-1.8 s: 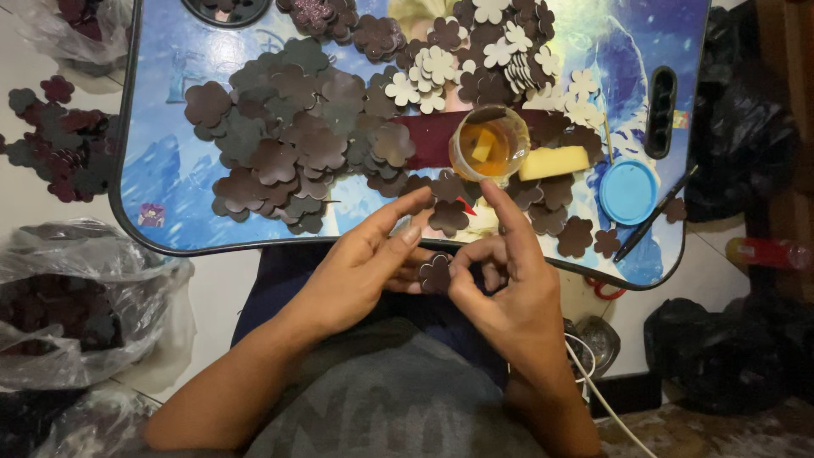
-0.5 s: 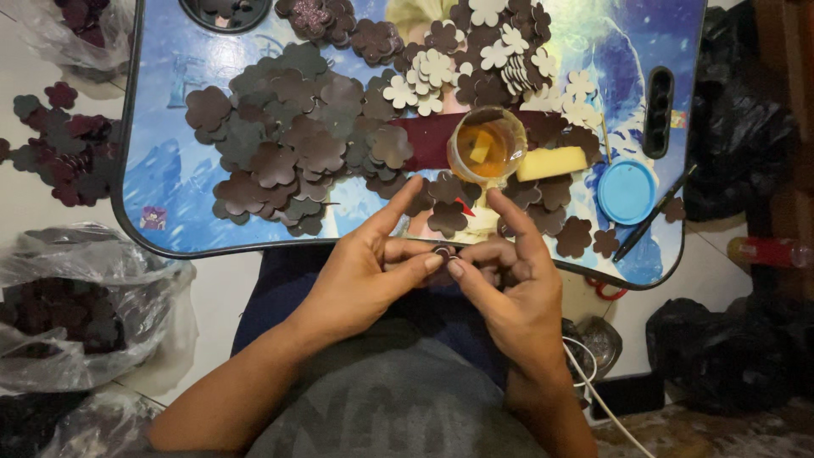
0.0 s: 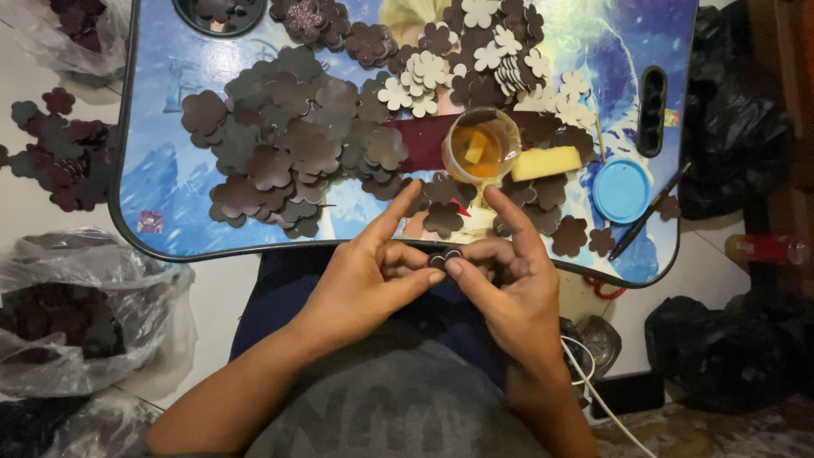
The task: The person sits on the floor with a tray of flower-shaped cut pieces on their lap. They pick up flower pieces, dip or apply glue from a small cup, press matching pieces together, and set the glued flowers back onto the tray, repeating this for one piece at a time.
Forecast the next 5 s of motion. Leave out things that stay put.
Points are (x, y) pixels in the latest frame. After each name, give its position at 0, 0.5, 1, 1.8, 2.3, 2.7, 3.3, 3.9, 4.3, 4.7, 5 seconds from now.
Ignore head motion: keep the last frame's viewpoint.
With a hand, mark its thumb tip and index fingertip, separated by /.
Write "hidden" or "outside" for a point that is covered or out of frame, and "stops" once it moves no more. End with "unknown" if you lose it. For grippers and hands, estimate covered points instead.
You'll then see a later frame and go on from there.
layered brown flower: (445, 258) (423, 261) (379, 257) hidden hidden (349, 51) stops
small white-backed brown flower: hidden hidden hidden hidden hidden (354, 97) (386, 231) (439, 283) (447, 269) (439, 275) (440, 300)
left hand: (431, 279)/(411, 186) (396, 273)/(383, 186) (352, 273)/(338, 163) (357, 27)/outside (424, 34)/(405, 22) (335, 102)/(326, 79) (362, 233)/(357, 180) (412, 277)/(416, 207) (421, 263)/(422, 190) (415, 266)/(415, 191) (417, 283)/(426, 225)
right hand: (456, 266)/(494, 195) (428, 267)/(470, 190) (377, 265)/(426, 177) (392, 204)/(436, 157) (435, 177)/(480, 146) (424, 215)/(477, 174) (436, 281)/(485, 248) (465, 320)/(450, 291) (470, 305)/(452, 275) (491, 316)/(469, 291) (478, 316)/(520, 274)

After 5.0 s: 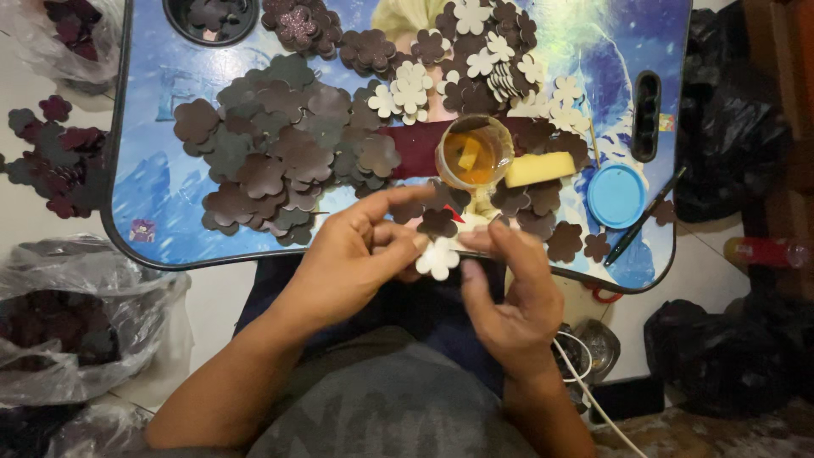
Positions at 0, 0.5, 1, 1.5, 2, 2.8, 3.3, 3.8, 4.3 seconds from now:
small white-backed brown flower: (438, 257) (417, 285) (420, 276) (451, 273) (441, 258) (445, 255) (433, 250) (434, 260) (435, 259)
large brown flower piece: (404, 201) (404, 201) (396, 206) (414, 236) (431, 259) (440, 256) (432, 252) (434, 260) (434, 260)
left hand: (419, 242)/(426, 197) (407, 268)/(406, 253) (388, 207)/(387, 190) (396, 237)/(408, 208) (412, 255)/(416, 198) (421, 255)/(415, 191) (421, 254)/(402, 187) (424, 261)/(408, 195) (424, 259)/(409, 196)
right hand: (469, 268)/(500, 227) (438, 292)/(474, 252) (437, 285)/(466, 235) (473, 278)/(513, 212) (462, 263)/(496, 200) (461, 256)/(497, 196) (478, 249)/(514, 195) (452, 265)/(488, 201) (450, 264)/(488, 199)

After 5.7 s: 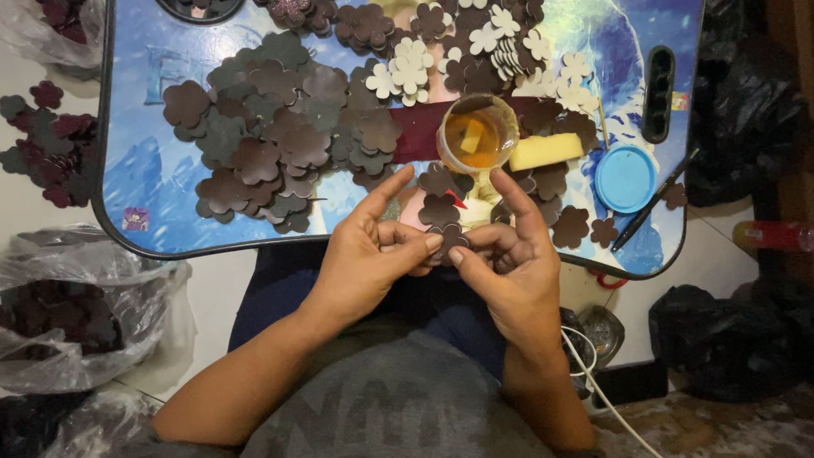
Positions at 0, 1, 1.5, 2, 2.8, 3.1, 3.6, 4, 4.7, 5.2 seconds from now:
small white-backed brown flower: hidden hidden hidden hidden hidden hidden (390, 36) (401, 180) (420, 242) (419, 242)
left hand: (432, 244)/(410, 174) (437, 258)/(425, 179) (429, 258)/(416, 184) (434, 262)/(423, 186) (379, 59)/(382, 11) (393, 92)/(390, 42) (375, 49)/(371, 21) (389, 181)/(395, 144) (394, 236)/(391, 165) (395, 239)/(384, 162)
right hand: (457, 253)/(499, 177) (452, 263)/(495, 184) (443, 285)/(496, 184) (454, 267)/(506, 182) (467, 209)/(499, 168) (432, 180)/(469, 141) (442, 200)/(488, 164) (442, 237)/(480, 212) (444, 279)/(420, 249) (466, 267)/(447, 241)

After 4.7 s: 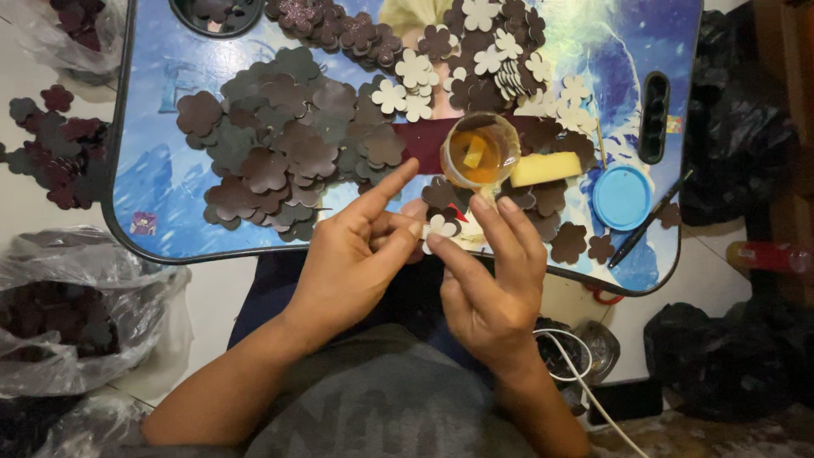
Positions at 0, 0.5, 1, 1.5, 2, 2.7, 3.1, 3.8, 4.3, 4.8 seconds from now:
small white-backed brown flower: (439, 233) (437, 234) (430, 252) (433, 233) (430, 231) (433, 230) (431, 227) (424, 219) (422, 201) (424, 219)
large brown flower piece: hidden hidden hidden hidden (408, 160) (420, 184) (422, 183) (422, 182) (362, 125) (394, 175)
left hand: (417, 227)/(413, 166) (416, 230)/(406, 164) (419, 240)/(430, 196) (407, 155)/(394, 137) (409, 171)/(402, 167) (421, 202)/(420, 192) (419, 197)/(418, 191) (413, 191)/(410, 188) (347, 137)/(346, 131) (390, 186)/(381, 140)
right hand: (460, 266)/(440, 238) (479, 256)/(463, 232) (448, 254)/(481, 220) (448, 243)/(472, 199) (441, 241)/(466, 186) (441, 234)/(454, 182) (441, 227)/(454, 168) (434, 223)/(448, 152) (435, 204)/(468, 133) (442, 222)/(480, 164)

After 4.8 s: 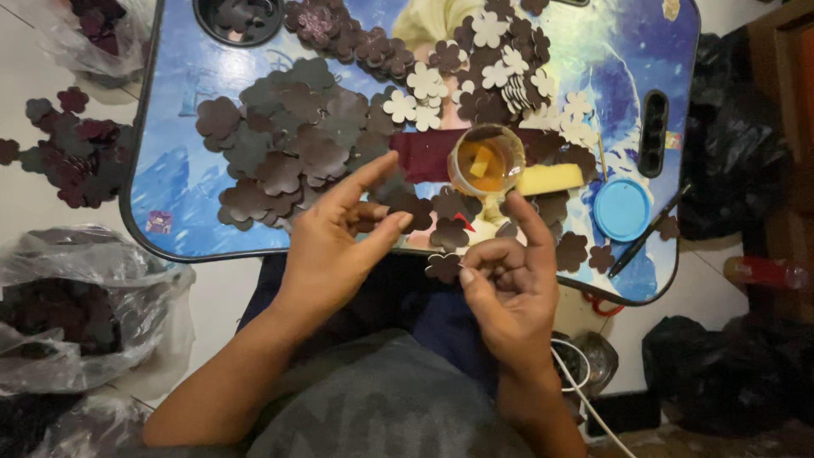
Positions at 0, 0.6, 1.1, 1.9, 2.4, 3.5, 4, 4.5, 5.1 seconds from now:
small white-backed brown flower: (444, 267) (440, 279) (434, 288) (431, 284) (433, 275) stops
large brown flower piece: (407, 210) (432, 271) (431, 286) (430, 283) (432, 274) stops
left hand: (402, 224)/(390, 165) (417, 266)/(424, 223) (419, 275)/(424, 219) (409, 262)/(415, 214) (425, 278)/(408, 208) (423, 276)/(406, 205) (415, 260)/(403, 204) (422, 279)/(407, 208) (424, 285)/(408, 210)
right hand: (468, 272)/(519, 199) (465, 284)/(496, 219) (453, 289)/(480, 219) (446, 283)/(480, 217) (452, 281)/(487, 216) (455, 284)/(481, 221) (450, 277)/(480, 216) stops

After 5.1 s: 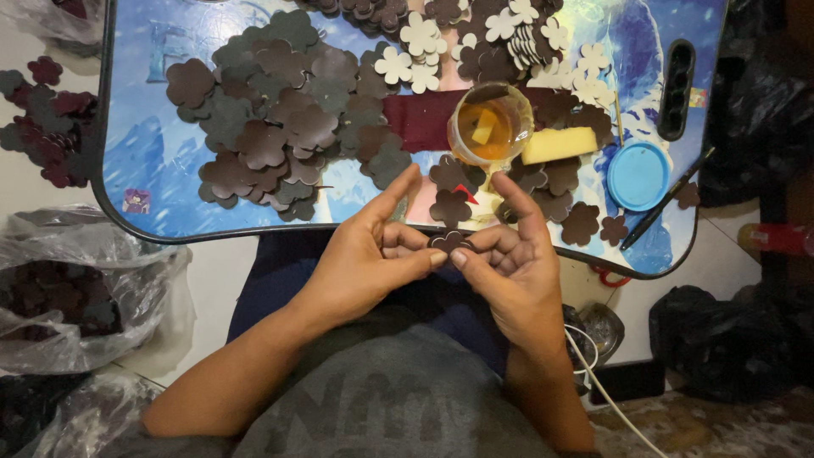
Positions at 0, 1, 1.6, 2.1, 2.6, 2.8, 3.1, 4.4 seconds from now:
left hand: (435, 259)/(415, 169) (435, 258)/(416, 173) (437, 260)/(417, 168) (434, 259)/(416, 169) (438, 259)/(420, 171) (433, 251)/(411, 167) (433, 251)/(414, 171) outside
right hand: (461, 255)/(498, 180) (457, 256)/(496, 181) (456, 264)/(497, 180) (455, 262)/(497, 178) (457, 264)/(499, 182) (489, 242)/(523, 176) (463, 257)/(501, 182) (505, 202)/(550, 142)

